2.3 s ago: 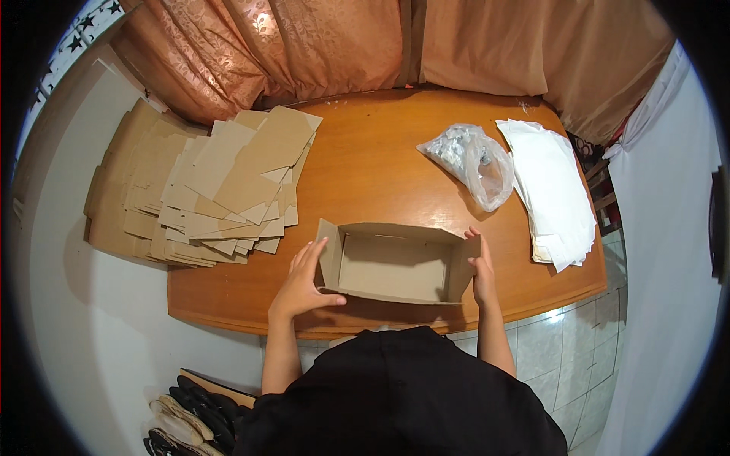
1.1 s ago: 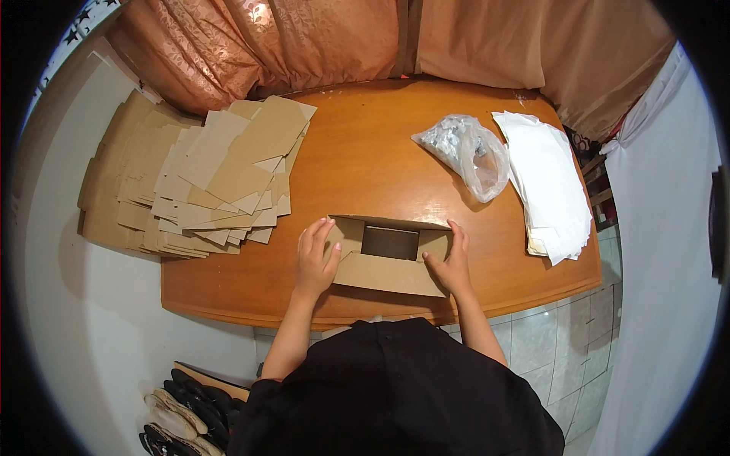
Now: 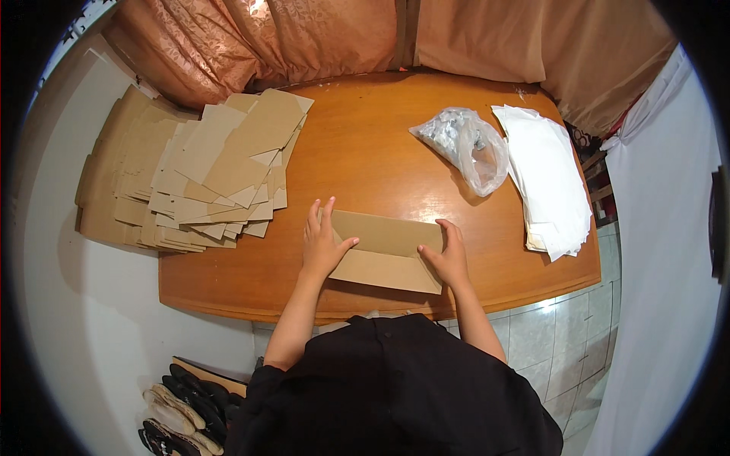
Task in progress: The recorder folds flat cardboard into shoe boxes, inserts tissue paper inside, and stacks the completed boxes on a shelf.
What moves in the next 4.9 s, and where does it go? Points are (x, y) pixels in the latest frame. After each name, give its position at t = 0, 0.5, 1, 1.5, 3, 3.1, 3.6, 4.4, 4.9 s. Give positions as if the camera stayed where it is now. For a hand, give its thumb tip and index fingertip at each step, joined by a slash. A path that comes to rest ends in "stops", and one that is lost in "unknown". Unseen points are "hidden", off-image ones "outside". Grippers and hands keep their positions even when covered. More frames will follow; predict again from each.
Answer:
brown cardboard shoe box: (386, 251) (375, 216) (375, 223) (375, 221) (412, 212) (420, 216) (417, 216) (376, 196) (376, 196)
white tissue paper sheet: (547, 179) (547, 179) (547, 179) (547, 179) (547, 179) (547, 179) (545, 177) (468, 218) (427, 221)
left hand: (353, 238)/(329, 199) (275, 205)/(302, 194) (329, 259)/(311, 231) (360, 260)/(368, 232) (440, 281)/(446, 266) (461, 280)/(471, 264) (472, 267)/(467, 253) (439, 218)/(435, 219) (391, 227)/(391, 232)
right hand: (424, 245)/(439, 222) (468, 209)/(439, 219) (444, 258)/(447, 249) (403, 258)/(397, 235) (475, 237)/(473, 227) (513, 223)/(512, 214) (553, 225)/(552, 223) (487, 276)/(490, 255) (474, 251)/(486, 236)

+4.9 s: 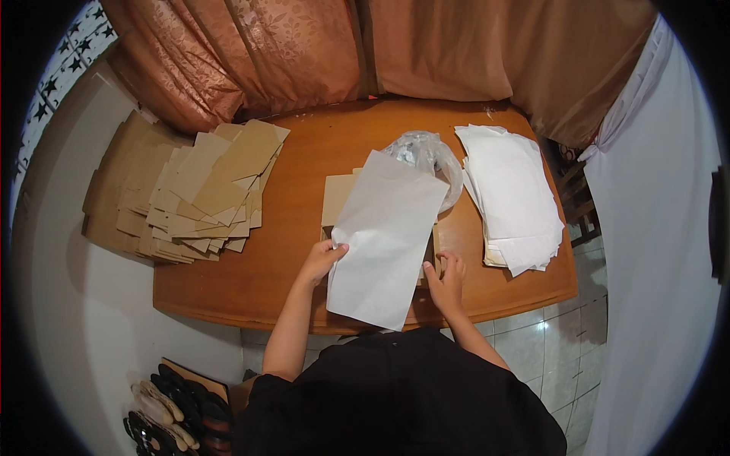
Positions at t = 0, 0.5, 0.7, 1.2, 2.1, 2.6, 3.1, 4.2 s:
white tissue paper sheet: (383, 239) (382, 241) (390, 248) (384, 248) (385, 277) (381, 263) (382, 264) (368, 255)
left hand: (346, 245)/(348, 249) (341, 244)/(341, 251) (332, 254)/(327, 258) (394, 255)/(412, 243) (393, 274)/(412, 269) (393, 287)/(409, 283) (379, 269)/(402, 264) (354, 226)/(352, 225)
right hand: (425, 267)/(439, 253) (425, 267)/(432, 270) (430, 273)/(438, 276) (433, 269)/(448, 253) (420, 318)/(415, 307) (416, 296)/(414, 286) (412, 282)/(412, 252) (391, 252)/(394, 227)

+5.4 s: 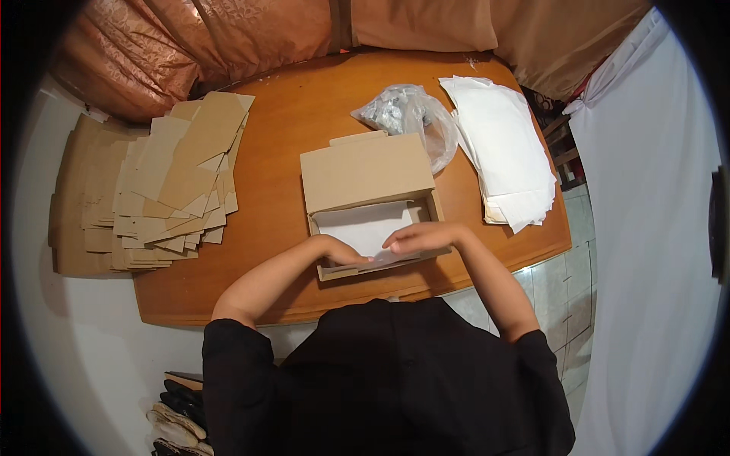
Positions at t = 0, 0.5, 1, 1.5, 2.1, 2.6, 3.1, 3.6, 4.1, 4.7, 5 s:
brown cardboard shoe box: (372, 203) (372, 203) (372, 203) (372, 203) (372, 203) (372, 203) (372, 203) (373, 203) (376, 217) (382, 234) (380, 234)
white tissue paper sheet: (365, 231) (371, 237) (367, 240) (369, 239) (388, 237) (379, 241) (378, 240) (377, 241) (377, 241) hidden hidden
small silica gel packet: hidden hidden hidden hidden hidden hidden (424, 148) (375, 232) (375, 232) hidden hidden
left hand: (376, 258)/(361, 267) (359, 253)/(356, 252) (341, 219)/(348, 204) (348, 235)/(350, 232) (362, 232)/(362, 224) (363, 248)/(361, 236) (362, 249)/(358, 239) (348, 249)/(346, 240) (352, 272)/(342, 261) (364, 272)/(303, 248) (357, 270)/(312, 253)
right hand: (398, 249)/(390, 246) (396, 253)/(398, 246) (393, 217)/(393, 199) (404, 231)/(401, 231) (435, 158)/(434, 153) (420, 139)/(417, 136) (430, 151)/(431, 141) (413, 165)/(429, 142) (432, 170)/(449, 148) (414, 259)/(454, 210) (414, 261)/(446, 220)

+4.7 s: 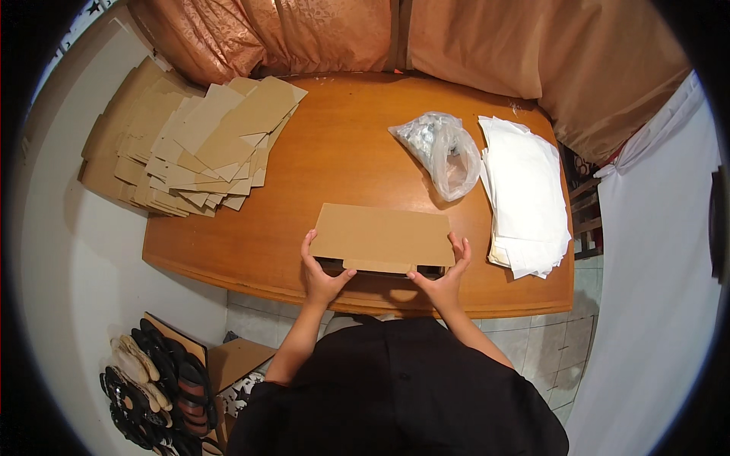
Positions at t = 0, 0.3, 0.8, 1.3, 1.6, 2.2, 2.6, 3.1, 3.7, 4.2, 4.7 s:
brown cardboard shoe box: (383, 238) (383, 240) (384, 241) (383, 238) (384, 238) (366, 258) (240, 418) hidden hidden hidden hidden
left hand: (358, 270)/(310, 232) (354, 269)/(317, 240) (351, 272)/(334, 248) (346, 268)/(339, 251) (349, 269)/(347, 261) (365, 285)/(328, 270) (269, 444)/(228, 428) outside unknown
right hand: (409, 272)/(460, 237) (410, 278)/(450, 246) (411, 283)/(431, 256) (417, 276)/(424, 261) (433, 225)/(441, 203) (409, 281)/(407, 256) (318, 445)/(275, 403) outside unknown

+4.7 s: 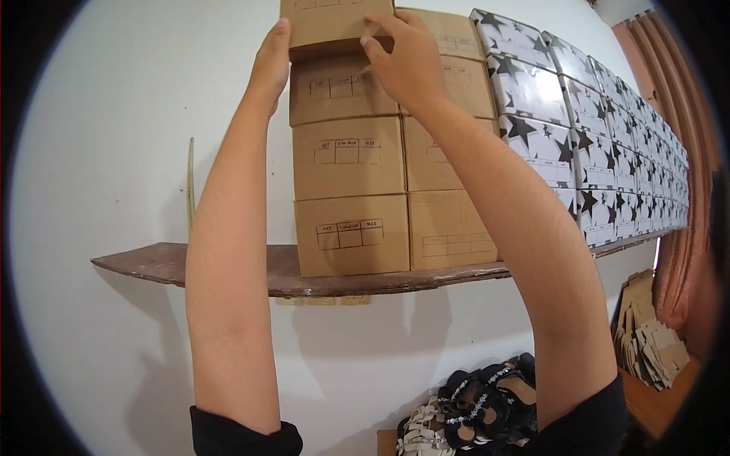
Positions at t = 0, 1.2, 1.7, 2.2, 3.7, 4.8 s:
brown cardboard shoe box: (662, 345) (662, 345) (662, 345) (662, 345) (666, 361) hidden
left hand: (282, 21)/(288, 22) outside unknown
right hand: (364, 41)/(371, 12) (584, 455)/(591, 444) unknown

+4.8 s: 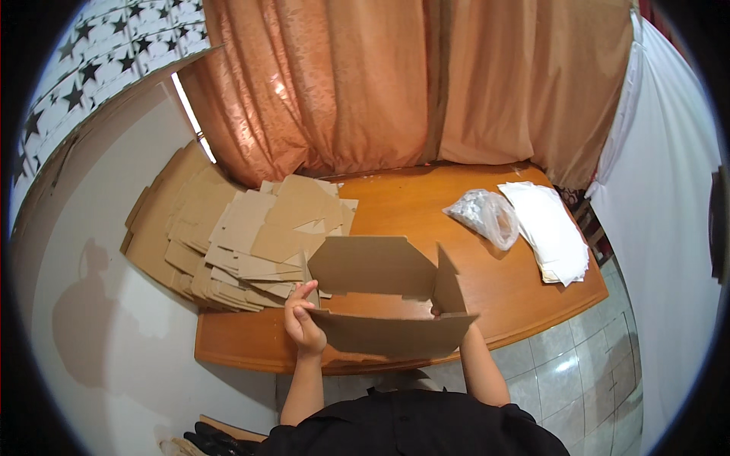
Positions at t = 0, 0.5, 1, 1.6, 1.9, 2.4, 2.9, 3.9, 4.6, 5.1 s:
brown cardboard shoe box: (386, 296) (431, 324) (496, 277) (477, 256) (462, 294) (479, 278) (481, 273) (474, 268) (475, 275) (472, 278)
left hand: (299, 307)/(312, 304) (368, 279)/(387, 292) (417, 273)/(435, 286) (389, 246)/(400, 243) (398, 286)/(404, 291) (419, 285)/(412, 271) (420, 292)/(413, 273) (434, 297)/(429, 290) (431, 270)/(425, 259) (437, 284)/(424, 261)
right hand: (447, 279)/(435, 288) (492, 273)/(481, 283) (543, 258)/(531, 252) (508, 219)/(497, 222) (488, 268)/(482, 274) (510, 252)/(502, 246) (508, 265)/(505, 247) (492, 264)/(492, 242) (484, 278)/(490, 253) (480, 277)/(488, 253)

